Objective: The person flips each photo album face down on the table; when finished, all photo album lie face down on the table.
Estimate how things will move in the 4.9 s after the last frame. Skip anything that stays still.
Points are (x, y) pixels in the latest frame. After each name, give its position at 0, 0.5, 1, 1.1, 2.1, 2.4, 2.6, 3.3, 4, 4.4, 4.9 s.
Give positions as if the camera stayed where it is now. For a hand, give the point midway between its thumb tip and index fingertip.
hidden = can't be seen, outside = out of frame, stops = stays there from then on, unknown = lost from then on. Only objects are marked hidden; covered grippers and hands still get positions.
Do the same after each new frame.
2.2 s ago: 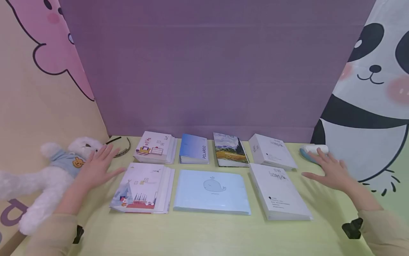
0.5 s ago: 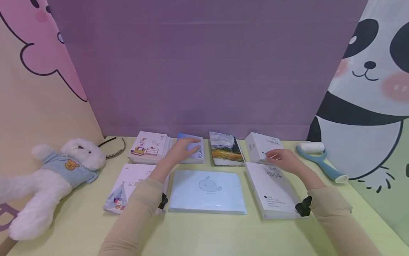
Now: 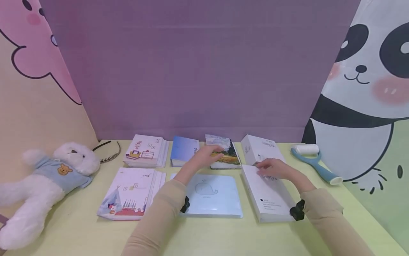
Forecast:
small white photo album: (262, 150) (262, 150) (262, 150) (262, 150) (262, 150) (258, 149) (258, 148) (258, 148) (259, 147) stops
left hand: (231, 151) (244, 157) (250, 158) (251, 159) (256, 160) (255, 160) (256, 160) (257, 160) (257, 154) (257, 150) (256, 147)
right hand: (262, 168) (265, 172) (266, 158) (266, 156) (264, 159) (264, 160) (265, 160) (266, 159) (268, 152) (268, 148) (270, 147)

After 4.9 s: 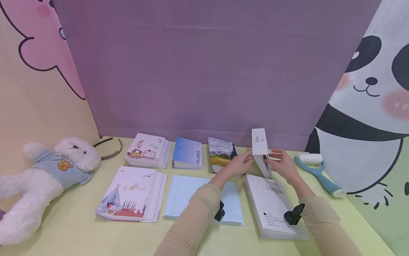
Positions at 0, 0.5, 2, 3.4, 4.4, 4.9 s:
small white photo album: (261, 151) (264, 150) (274, 153) (268, 157) stops
left hand: (259, 153) (262, 152) (274, 165) (264, 169) stops
right hand: (274, 154) (276, 149) (289, 150) (293, 157) (291, 167) (292, 166)

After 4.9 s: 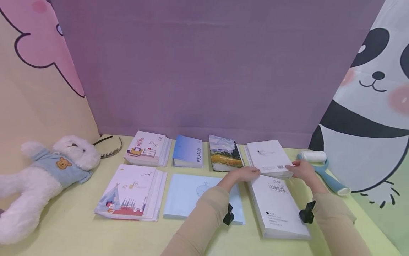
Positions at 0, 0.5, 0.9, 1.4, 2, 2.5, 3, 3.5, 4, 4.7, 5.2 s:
left hand: (266, 169) (265, 167) (256, 160) (231, 152) (218, 159) (220, 160) (220, 160) (218, 161) (218, 162) (218, 158) (217, 149)
right hand: (295, 165) (294, 164) (280, 150) (249, 147) (235, 149) (228, 156) (229, 161) (228, 163) (230, 162) (230, 161) (230, 155)

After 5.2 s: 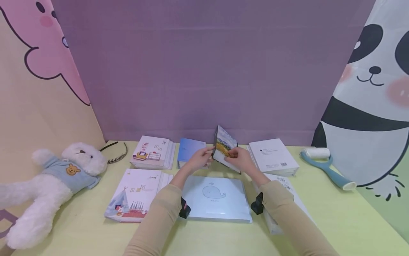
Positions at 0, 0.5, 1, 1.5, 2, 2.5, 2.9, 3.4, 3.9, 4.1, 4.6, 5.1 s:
landscape painting photo album: (226, 149) (222, 145) (222, 145) (225, 146) (225, 147) (230, 148) (232, 149) (232, 150) (232, 153) (232, 154) stops
left hand: (221, 149) (221, 147) (222, 146) (226, 144) (227, 147) (231, 151) (234, 157) (231, 162) (229, 164) stops
right hand: (234, 155) (234, 149) (235, 146) (235, 148) (236, 145) (242, 144) (248, 149) (250, 149) (252, 152) (252, 154) (251, 156) (250, 161)

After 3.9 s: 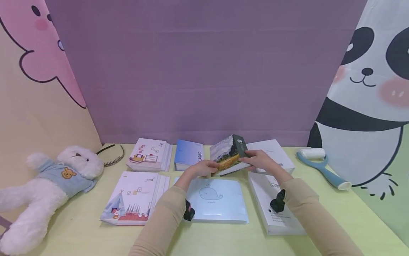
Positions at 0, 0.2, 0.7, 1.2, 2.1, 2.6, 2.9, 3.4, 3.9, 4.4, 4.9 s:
right hand: (249, 153) (249, 155) (248, 157) (247, 162) (245, 162) (245, 161) (246, 160) (238, 148) (222, 145) (207, 152) (201, 159)

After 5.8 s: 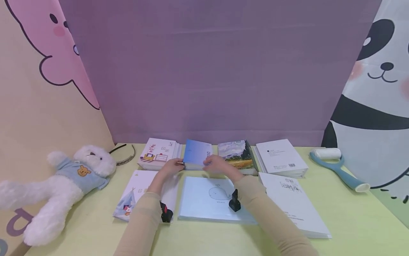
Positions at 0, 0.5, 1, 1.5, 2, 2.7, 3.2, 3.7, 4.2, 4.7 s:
blue Polaroid photo album: (197, 154) (197, 154) (198, 153) (194, 151) (189, 149) (193, 150) (194, 152) (197, 152) stops
left hand: (194, 161) (193, 163) (192, 158) (189, 154) (184, 149) (193, 147) (197, 156) (197, 160) (195, 160) (193, 160)
right hand: (211, 164) (211, 164) (211, 162) (204, 157) (199, 155) (202, 152) (209, 153) (211, 149) (214, 153) (214, 158)

